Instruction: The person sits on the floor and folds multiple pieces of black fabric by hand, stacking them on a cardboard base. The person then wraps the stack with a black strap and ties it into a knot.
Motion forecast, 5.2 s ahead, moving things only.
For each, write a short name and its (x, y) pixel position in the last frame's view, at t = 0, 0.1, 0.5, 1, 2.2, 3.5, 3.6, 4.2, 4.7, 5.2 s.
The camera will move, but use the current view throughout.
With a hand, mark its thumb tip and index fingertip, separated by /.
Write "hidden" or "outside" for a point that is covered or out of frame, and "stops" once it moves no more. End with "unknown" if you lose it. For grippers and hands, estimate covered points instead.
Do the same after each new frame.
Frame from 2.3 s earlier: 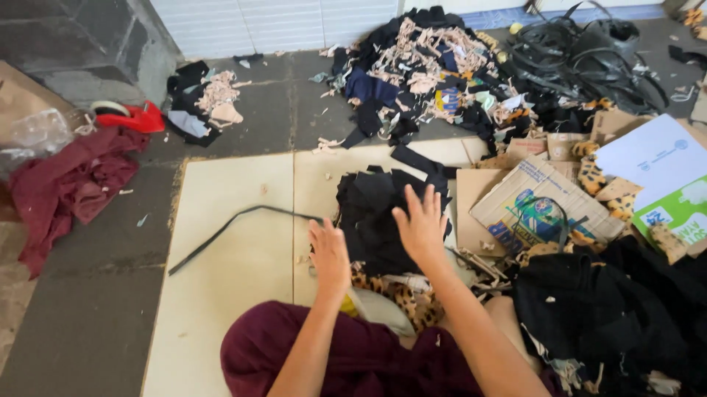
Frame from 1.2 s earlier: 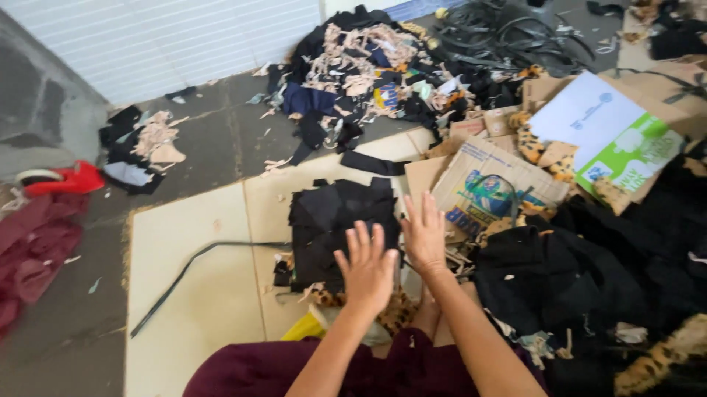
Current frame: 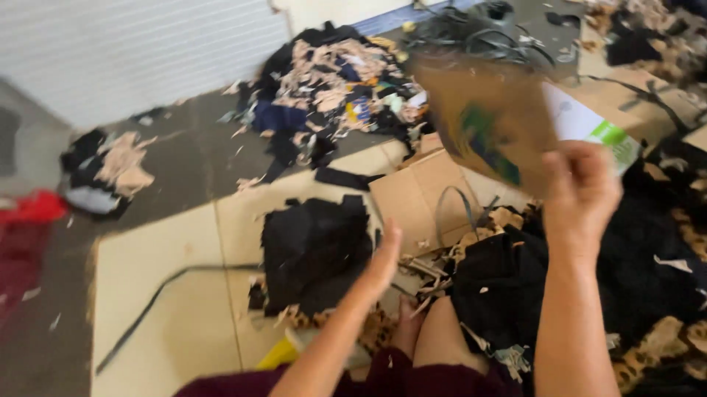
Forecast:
cardboard sheet with Jaguar car print: (486, 124) (487, 134) (336, 250) (323, 244) (309, 251) stops
black strap: (186, 269) (186, 269) (186, 269) (186, 269) (180, 270) (271, 218) (270, 215) (290, 231) (287, 235) (282, 251)
left hand: (393, 226)/(391, 219) (346, 223)/(347, 214) (275, 258)/(260, 243) (321, 253)/(309, 234) (211, 247)/(224, 248) (272, 247)/(279, 244) (272, 243)/(279, 242) (280, 240)/(286, 237) (274, 243)/(281, 242) (285, 259)/(288, 251)
right hand: (548, 157)/(559, 151) (538, 159)/(559, 159) (378, 232)/(384, 233) (320, 246)/(318, 224) (267, 246)/(269, 252) (316, 239)/(339, 201) (327, 253)/(355, 217) (359, 250)/(371, 230) (410, 233)/(407, 247) (357, 237)/(361, 233)

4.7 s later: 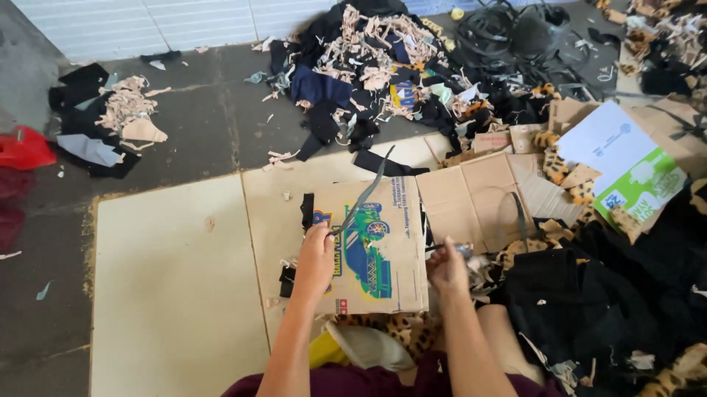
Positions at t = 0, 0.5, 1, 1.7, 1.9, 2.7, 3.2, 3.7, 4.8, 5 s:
black strap: (344, 226) (339, 245) (391, 235) (385, 228) (378, 230) (370, 228) (381, 232) (380, 222) (370, 229) (375, 224)
stack of black fabric on a cardboard base: (307, 215) (307, 215) (307, 215) (307, 215) (307, 215) (307, 215) (307, 215) (307, 215) (319, 205) (329, 204)
left hand: (330, 234)/(333, 232) (333, 250)/(333, 241) (342, 241)/(339, 232) (375, 230)/(375, 218) (372, 231)/(377, 222) (367, 230)/(377, 227) (372, 235)/(384, 229) (364, 230)/(374, 224) (350, 236)/(351, 224) (341, 228)/(344, 221)
right hand: (452, 235)/(447, 249) (410, 235)/(411, 231) (414, 241)/(410, 234) (385, 240)/(371, 214) (388, 231)/(391, 226) (397, 243)/(386, 227) (391, 238)/(395, 238) (409, 202)/(409, 210) (392, 187)/(396, 188) (431, 197)/(429, 202)

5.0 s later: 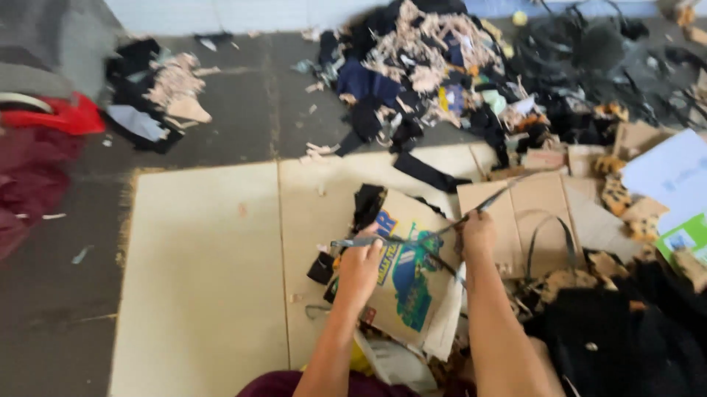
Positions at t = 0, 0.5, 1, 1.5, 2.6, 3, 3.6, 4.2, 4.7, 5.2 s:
cardboard sheet with Jaguar car print: (407, 271) (416, 276) (398, 260) stops
black strap: (415, 241) (415, 261) (403, 247) (402, 235) (393, 239) (377, 241) (390, 240) (406, 233) (394, 234) (400, 243)
stack of black fabric on a cardboard base: (366, 210) (361, 216) (338, 210) (339, 213) (331, 223) stops
left hand: (379, 242)/(382, 232) (379, 248)/(379, 238) (365, 241)/(358, 234) (355, 233)/(351, 221) (348, 236)/(351, 241) (357, 235)/(356, 228) (383, 228)/(385, 245) (374, 233)/(388, 235) (384, 228)/(392, 229) (402, 237)/(397, 250)
right hand: (472, 213)/(468, 218) (487, 270)/(497, 261) (459, 262)/(449, 269) (451, 218)/(450, 223) (426, 227)/(432, 216) (378, 251)/(381, 240) (398, 239)/(398, 237) (446, 213)/(443, 224) (403, 245)/(405, 242) (397, 250)/(403, 250)

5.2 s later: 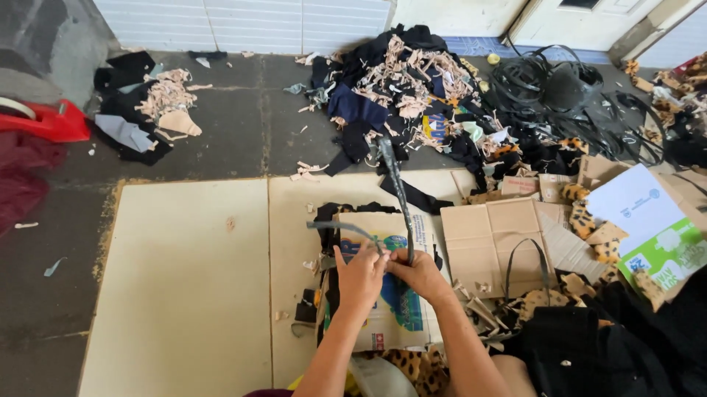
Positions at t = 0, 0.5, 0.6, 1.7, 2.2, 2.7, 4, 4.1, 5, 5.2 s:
black strap: (388, 258) (398, 253) (400, 255) (381, 256) (386, 254) (406, 261) (402, 258) (397, 254) (412, 264) (414, 263)
left hand: (390, 252)/(384, 265) (386, 252)/(394, 256) (394, 256)/(398, 258) (372, 253)/(377, 253) (383, 255)/(381, 263) (403, 266)/(403, 268) (394, 259)/(388, 251) (396, 266)/(389, 255) (407, 271)/(398, 271) (411, 269)/(401, 272)
right hand: (384, 266)/(390, 266) (406, 251)/(411, 260) (410, 242)/(415, 252) (386, 261)/(387, 255) (387, 263)/(391, 262) (413, 235)/(418, 242) (401, 258)/(400, 255) (398, 257)/(398, 256) (419, 254)/(423, 261) (418, 246)/(426, 254)

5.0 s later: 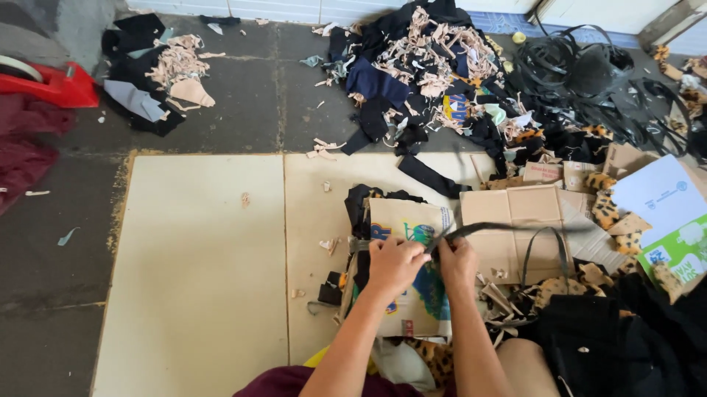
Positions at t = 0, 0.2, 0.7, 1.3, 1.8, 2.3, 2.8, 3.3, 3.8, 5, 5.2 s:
cardboard sheet with Jaguar car print: (410, 268) (410, 268) (410, 268) (410, 268) (410, 268) (410, 268) (410, 268) (410, 268) (388, 265) (428, 264) (425, 280)
black strap: (432, 248) (434, 248) (427, 252) (428, 256) (427, 263) (426, 261) (436, 265) (420, 265) (389, 244) (411, 272) (408, 287)
stack of black fabric on a cardboard base: (359, 221) (359, 221) (359, 221) (359, 221) (359, 221) (359, 221) (359, 221) (359, 221) (337, 211) (435, 210) (433, 225)
left hand: (428, 256)/(419, 255) (433, 254)/(422, 256) (422, 247)/(413, 260) (425, 263)/(419, 267) (421, 262)/(414, 267) (426, 271)/(421, 267) (427, 267)/(425, 274) (415, 279)/(406, 276) (350, 248)/(329, 247) (383, 271)/(360, 231) (383, 267)/(365, 225)
right hand: (438, 239)/(442, 246) (438, 230)/(444, 239) (429, 262)/(429, 258) (425, 252)/(431, 253) (430, 272)/(431, 272) (425, 259)/(424, 264) (438, 270)/(437, 264) (439, 262)/(437, 258) (448, 250)/(448, 251) (447, 299)/(465, 269) (456, 313)/(469, 274)

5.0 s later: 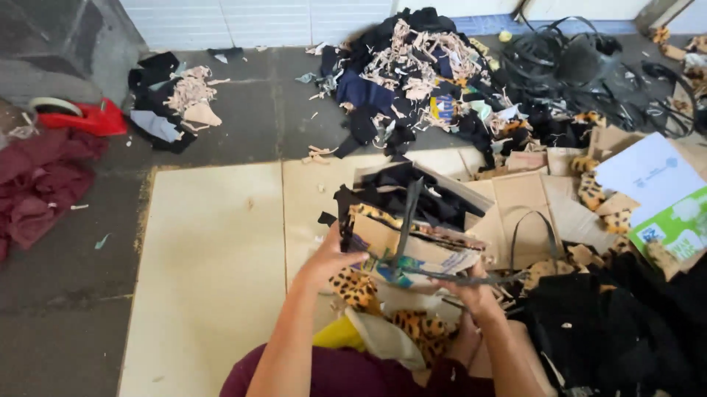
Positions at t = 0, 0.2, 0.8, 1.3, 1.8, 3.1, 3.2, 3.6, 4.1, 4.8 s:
cardboard sheet with Jaguar car print: (411, 254) (406, 268) (402, 272) (401, 261) (387, 233) (376, 220) (377, 216) (358, 197) (367, 134) (393, 125)
black strap: (398, 262) (393, 276) (394, 275) (396, 267) (391, 216) (385, 203) (386, 197) (367, 183) (376, 126) (402, 113)
stack of black fabric on a cardboard base: (415, 204) (412, 217) (401, 220) (405, 207) (344, 195) (314, 192) (319, 179) (408, 187) (365, 180) (385, 169)
left hand: (367, 260)/(348, 228) (361, 252)/(348, 220) (351, 241)/(337, 229) (343, 208)/(340, 218) (359, 212)/(347, 205) (321, 215)/(309, 203) (334, 223)/(318, 208) (342, 211)/(322, 187) (351, 149)/(338, 129) (329, 239)/(321, 230)
right hand: (435, 288)/(452, 259) (445, 301)/(456, 264) (424, 198)/(420, 192) (465, 289)/(481, 237) (436, 224)/(441, 233) (435, 286)/(431, 278) (383, 258)/(408, 256) (363, 259)/(371, 216) (366, 189)/(366, 144) (360, 213)/(351, 192)

